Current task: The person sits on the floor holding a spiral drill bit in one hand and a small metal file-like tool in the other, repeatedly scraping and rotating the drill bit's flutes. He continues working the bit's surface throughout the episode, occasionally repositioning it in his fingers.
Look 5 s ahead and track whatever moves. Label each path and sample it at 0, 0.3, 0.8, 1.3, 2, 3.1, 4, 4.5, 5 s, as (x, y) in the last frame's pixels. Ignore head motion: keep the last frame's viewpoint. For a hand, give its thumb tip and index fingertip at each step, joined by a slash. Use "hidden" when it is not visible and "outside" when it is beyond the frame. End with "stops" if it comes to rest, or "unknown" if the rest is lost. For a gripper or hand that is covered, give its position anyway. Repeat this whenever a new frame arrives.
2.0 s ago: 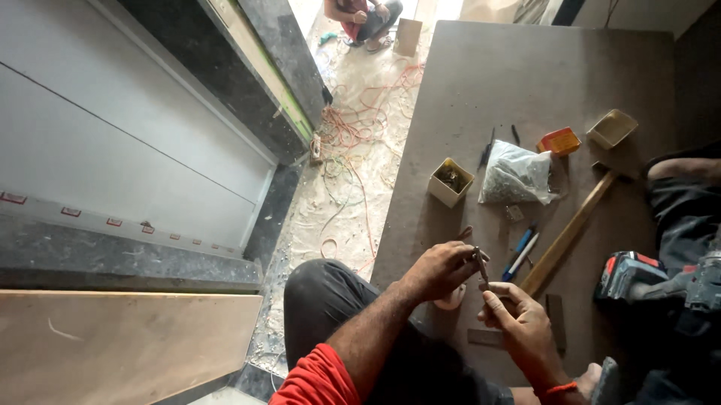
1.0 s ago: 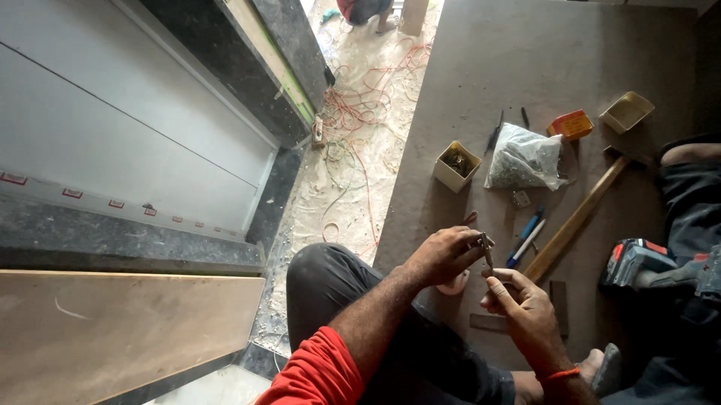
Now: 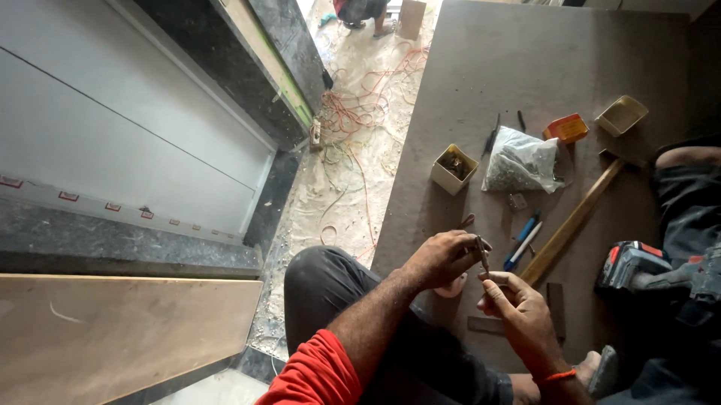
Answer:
left hand: (480, 256)/(483, 249) (482, 258)/(486, 252) (480, 257)/(484, 250) (481, 257)/(486, 249) (480, 257)/(485, 249) (483, 262)/(489, 256) (483, 254)/(485, 246) (490, 257)/(493, 237) (490, 260)/(492, 246)

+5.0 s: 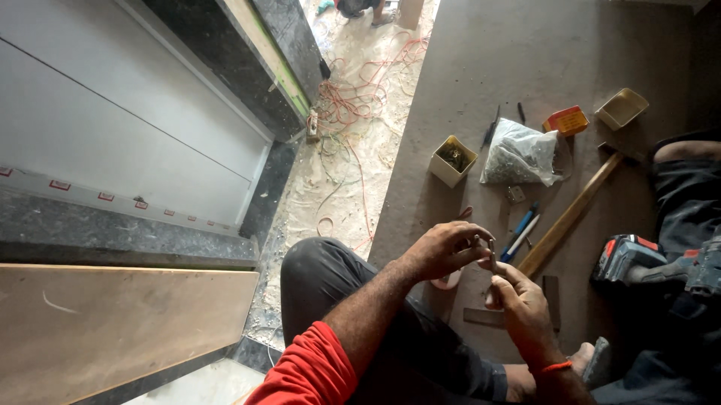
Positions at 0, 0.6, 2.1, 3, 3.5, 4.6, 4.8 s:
spiral drill bit: (474, 242) (473, 232) (483, 232) (487, 228) (488, 232) stops
slim metal file-like tool: (493, 266) (494, 266) (498, 257) stops
left hand: (489, 253)/(491, 239) (482, 243)/(480, 237) (483, 242)/(490, 233) (482, 237)/(489, 229) (483, 239)/(493, 232) stops
right hand: (498, 279)/(488, 265) (499, 277)/(484, 265) (505, 269)/(486, 255) stops

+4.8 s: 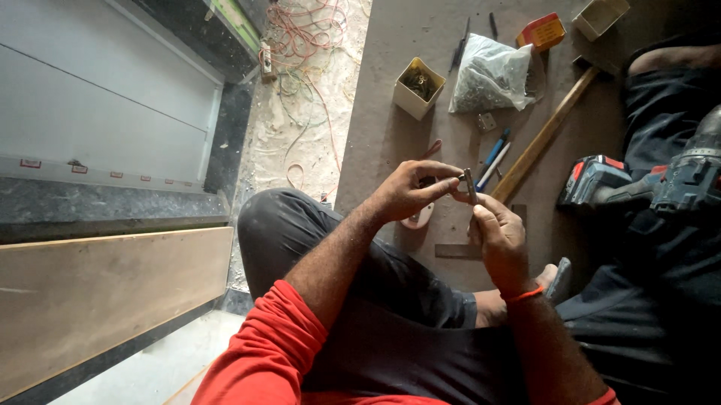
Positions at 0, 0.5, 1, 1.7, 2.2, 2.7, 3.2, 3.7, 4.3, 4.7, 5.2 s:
spiral drill bit: (460, 178) hidden hidden hidden hidden hidden hidden (440, 191) (444, 184) (452, 204) (485, 187)
slim metal file-like tool: (472, 195) (470, 194) (471, 194) (469, 195) (468, 195) (469, 195) (469, 196) (471, 193) (481, 190) (485, 195) (531, 187)
left hand: (455, 186)/(462, 176) (455, 187)/(461, 178) (457, 190)/(463, 180) (455, 186)/(460, 180) (455, 186)/(459, 179) (454, 186)/(457, 178) (447, 173)/(448, 167) (447, 170)/(454, 164) (446, 183)/(459, 158) (458, 214)/(474, 185) (462, 223)/(466, 220)
right hand: (480, 207)/(461, 194) (479, 207)/(464, 192) (479, 208)/(464, 194) (477, 210)/(463, 198) (476, 210)/(462, 199) (476, 210)/(463, 199) (475, 210)/(464, 201) (478, 203)/(459, 200) (489, 198)/(466, 198) (467, 203)/(467, 200) (496, 189)/(500, 192)

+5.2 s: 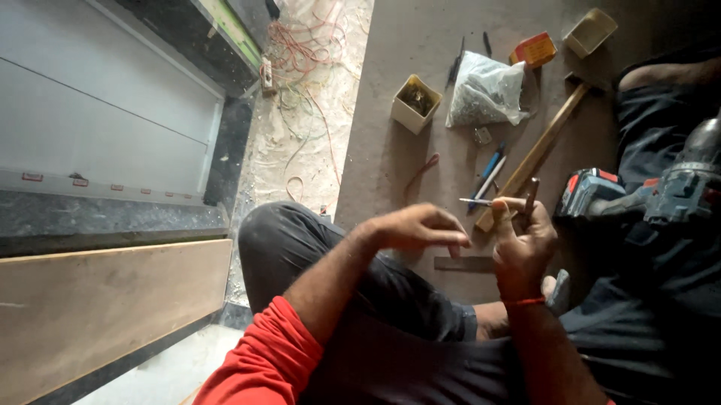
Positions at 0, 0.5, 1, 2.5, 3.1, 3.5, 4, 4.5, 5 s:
spiral drill bit: (484, 202) (459, 187) (442, 175) (440, 173) (442, 176) (441, 181) (433, 175) (432, 182) (434, 183)
slim metal file-like tool: (530, 202) (511, 211) (487, 209) (470, 216) (464, 215) (462, 216) (459, 218) (472, 207) (466, 210)
left hand: (463, 237)/(467, 234) (458, 202)/(468, 190) (450, 187)/(457, 184) (447, 188)/(455, 181) (447, 199)/(458, 177) (448, 205)/(461, 190) (444, 184)/(457, 177) (438, 183)/(444, 191) (439, 186)/(448, 188)
right hand: (495, 205)/(499, 207) (480, 212)/(487, 211) (497, 211)/(478, 212) (479, 217)/(457, 222) (465, 223)/(459, 216) (461, 226)/(457, 215) (457, 224)/(456, 218) (473, 212)/(463, 208) (471, 213)/(464, 204)

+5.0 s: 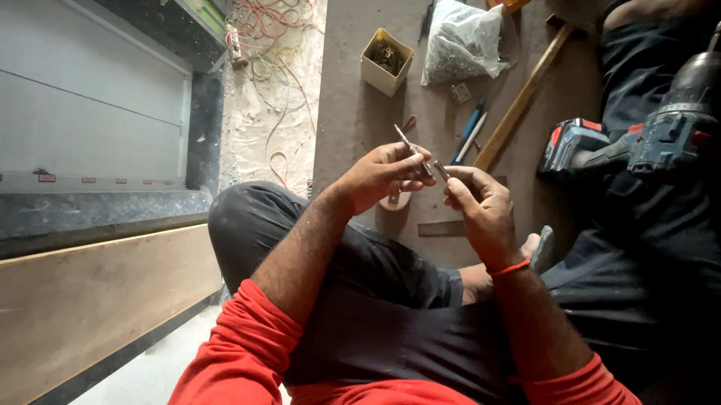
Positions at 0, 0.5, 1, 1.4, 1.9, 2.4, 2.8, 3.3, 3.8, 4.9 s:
spiral drill bit: (413, 151) (418, 151) (413, 148) (414, 147) (412, 146) (413, 150) (409, 144) (414, 140) (424, 152) (434, 165)
slim metal file-like tool: (446, 178) (446, 180) (450, 181) (453, 182) (450, 183) (446, 186) (446, 190) (471, 168) (480, 170) (480, 169)
left hand: (418, 154)/(428, 156) (424, 160)/(433, 158) (421, 158)/(429, 153) (421, 157)/(428, 154) (421, 157)/(426, 153) (421, 163)/(429, 160) (416, 159)/(426, 152) (415, 151)/(428, 143) (422, 157)/(435, 157) (432, 168)/(443, 175)
right hand: (451, 180)/(444, 171) (452, 183)/(444, 177) (454, 187)/(449, 177) (462, 182)/(451, 175) (457, 186)/(451, 175) (447, 191)/(449, 176) (447, 198)/(449, 181) (474, 177)/(473, 154) (477, 177)/(480, 161) (470, 175)/(486, 165)

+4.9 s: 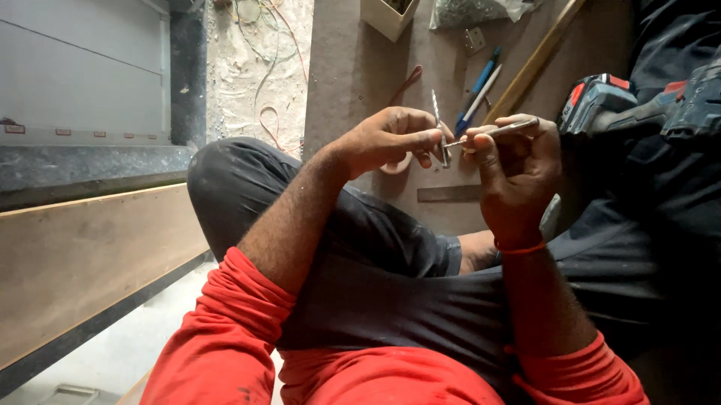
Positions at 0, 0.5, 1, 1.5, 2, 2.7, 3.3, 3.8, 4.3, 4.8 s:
spiral drill bit: (440, 128) (435, 119) (433, 114) (437, 122) (441, 125) (430, 102) (433, 106) (440, 125) (440, 126) (433, 113)
slim metal file-like tool: (493, 133) (485, 144) (506, 141) (498, 140) (489, 140) (485, 155) (512, 129) (497, 130) (496, 135) (498, 145)
left hand: (438, 132)/(450, 139) (436, 129)/(441, 133) (433, 119)/(445, 123) (436, 128)/(449, 133) (439, 134)/(452, 137) (430, 116)/(442, 116) (429, 110)/(443, 113) (437, 132)/(448, 135) (438, 135)/(448, 140) (431, 123)/(442, 126)
right hand: (482, 139)/(500, 127) (469, 144)/(489, 134) (487, 139)/(511, 136) (482, 142)/(507, 126) (473, 140)/(498, 128) (468, 146)/(489, 142) (502, 135)/(520, 115) (477, 140)/(493, 117) (476, 141)/(491, 129) (477, 150)/(492, 133)

